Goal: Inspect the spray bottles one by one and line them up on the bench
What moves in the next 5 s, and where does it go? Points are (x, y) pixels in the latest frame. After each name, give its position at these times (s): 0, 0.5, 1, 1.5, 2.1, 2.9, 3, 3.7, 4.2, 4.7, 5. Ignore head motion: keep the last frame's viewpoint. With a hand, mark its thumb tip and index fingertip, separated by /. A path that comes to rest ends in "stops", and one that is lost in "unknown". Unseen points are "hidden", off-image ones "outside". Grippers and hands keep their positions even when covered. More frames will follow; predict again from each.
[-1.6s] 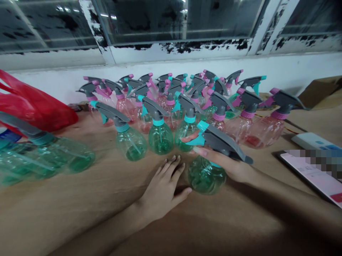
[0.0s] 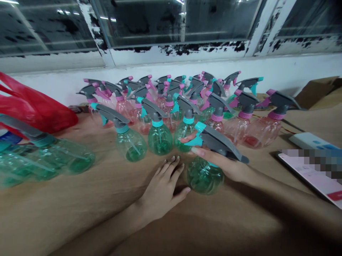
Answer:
right hand: (195, 152)/(187, 143) (194, 153)/(188, 144) (196, 146)/(193, 150) (195, 147)/(190, 139) (194, 147)/(188, 139) (195, 148)/(189, 139) (194, 148)/(189, 138) (195, 148)/(191, 139) (197, 141)/(196, 149) (195, 145)/(190, 138) (195, 146)/(191, 138)

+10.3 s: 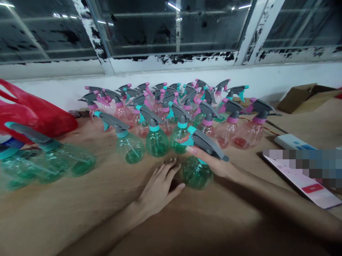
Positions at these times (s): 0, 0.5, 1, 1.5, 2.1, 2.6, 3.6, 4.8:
green spray bottle with grey and teal trigger: (198, 168) (168, 185) (87, 211) (96, 164) (101, 151) stops
green spray bottle with grey and teal trigger: (129, 145) (129, 145) (129, 145) (128, 150) (130, 153) (150, 185) (200, 172) (206, 169)
left hand: (183, 184)/(181, 167) (176, 201)/(164, 171) (102, 215)/(94, 194) (104, 167)/(87, 158) (107, 159)/(86, 145) (151, 205)/(135, 168) (209, 203)/(196, 156) (191, 192)/(186, 163)
right hand: (187, 150)/(184, 145) (149, 176)/(147, 157) (50, 243)/(55, 182) (96, 134)/(103, 117) (104, 131)/(109, 121) (118, 163)/(122, 154) (191, 156)/(188, 149) (194, 148)/(194, 155)

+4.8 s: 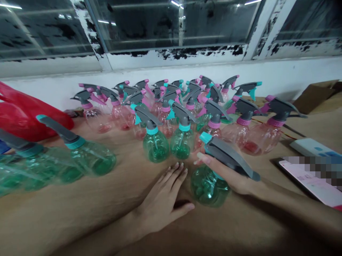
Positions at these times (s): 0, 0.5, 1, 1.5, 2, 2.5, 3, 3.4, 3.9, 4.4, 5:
right hand: (200, 158)/(198, 165) (197, 163)/(189, 147) (198, 162)/(188, 143) (199, 161)/(187, 145) (199, 161)/(189, 144) (198, 160)/(188, 145) (199, 160)/(188, 145) (202, 156)/(201, 159) (201, 156)/(196, 146) stops

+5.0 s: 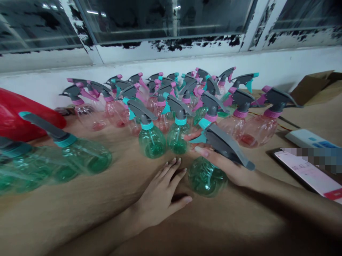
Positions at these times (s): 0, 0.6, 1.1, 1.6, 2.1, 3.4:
right hand: (196, 152)/(191, 141) (196, 151)/(190, 141) (196, 151)/(189, 141) (197, 149)/(196, 153) (197, 151)/(190, 140) (198, 153)/(191, 138)

